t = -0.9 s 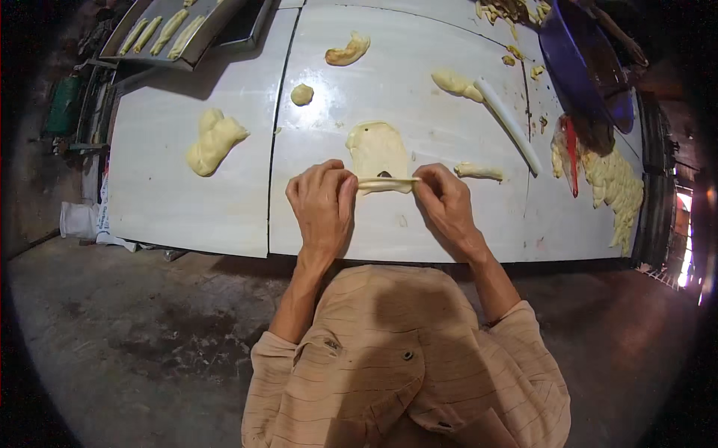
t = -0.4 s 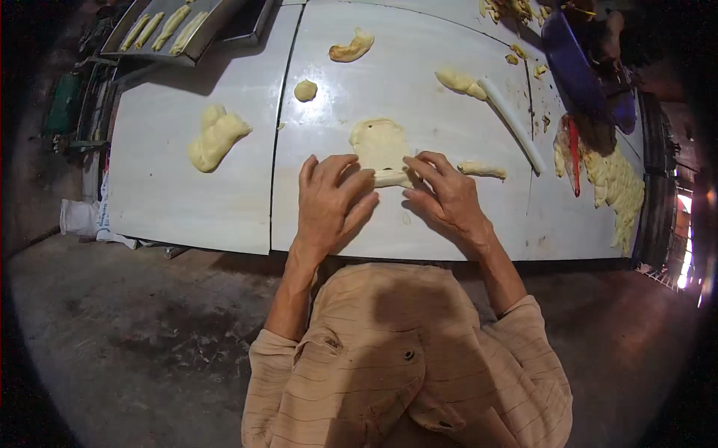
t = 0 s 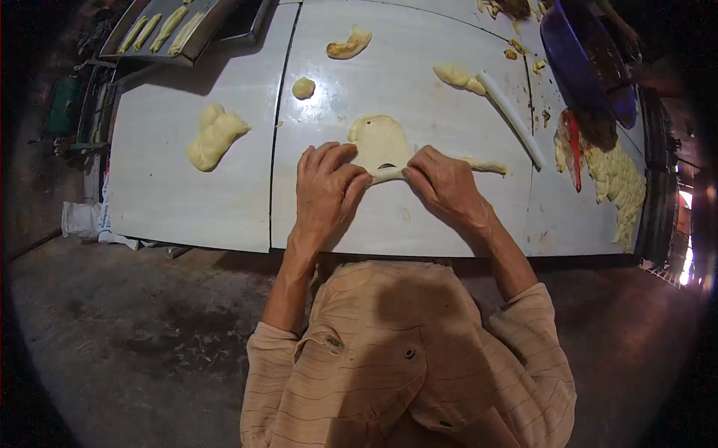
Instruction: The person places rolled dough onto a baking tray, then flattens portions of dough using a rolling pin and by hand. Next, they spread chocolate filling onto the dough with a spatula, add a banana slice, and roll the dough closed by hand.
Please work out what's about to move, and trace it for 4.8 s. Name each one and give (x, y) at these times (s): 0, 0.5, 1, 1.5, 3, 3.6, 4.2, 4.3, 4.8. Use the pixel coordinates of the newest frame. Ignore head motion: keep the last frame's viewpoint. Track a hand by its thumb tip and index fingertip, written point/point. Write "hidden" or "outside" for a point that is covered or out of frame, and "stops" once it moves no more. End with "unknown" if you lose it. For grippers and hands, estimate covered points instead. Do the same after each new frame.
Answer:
pale filled dough piece: (381, 152) (379, 150) (380, 143) (380, 139) (375, 129) (373, 120) (445, 118) (471, 128) (487, 149)
left hand: (365, 178)/(360, 171) (364, 183)/(364, 167) (357, 167)/(354, 158) (358, 163)/(356, 149) (357, 148)/(357, 130) (352, 129)/(350, 113) (417, 119)/(415, 111) (448, 128)/(445, 122) (463, 150)/(466, 142)
right hand: (410, 172)/(414, 168) (409, 178)/(408, 162) (414, 151)/(416, 143) (408, 149)/(410, 141) (403, 144)/(398, 122) (398, 122)/(392, 101) (470, 126)/(465, 118) (493, 135)/(487, 125) (508, 161)/(506, 149)

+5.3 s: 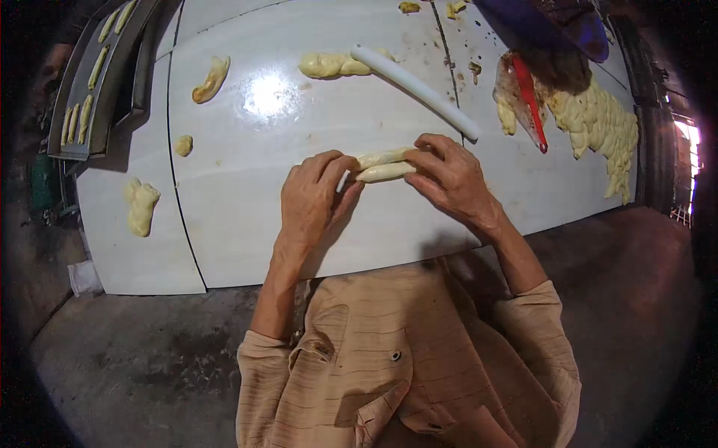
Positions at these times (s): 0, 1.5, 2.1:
pale filled dough piece: (383, 158) (369, 160) (106, 94)
pale rolled dough log: (386, 172) (365, 172) (103, 104)
left hand: (356, 183)/(352, 162) (343, 177)/(339, 157) (98, 120)/(94, 107)
right hand: (412, 178)/(410, 154) (395, 166)/(389, 145) (127, 71)/(118, 66)

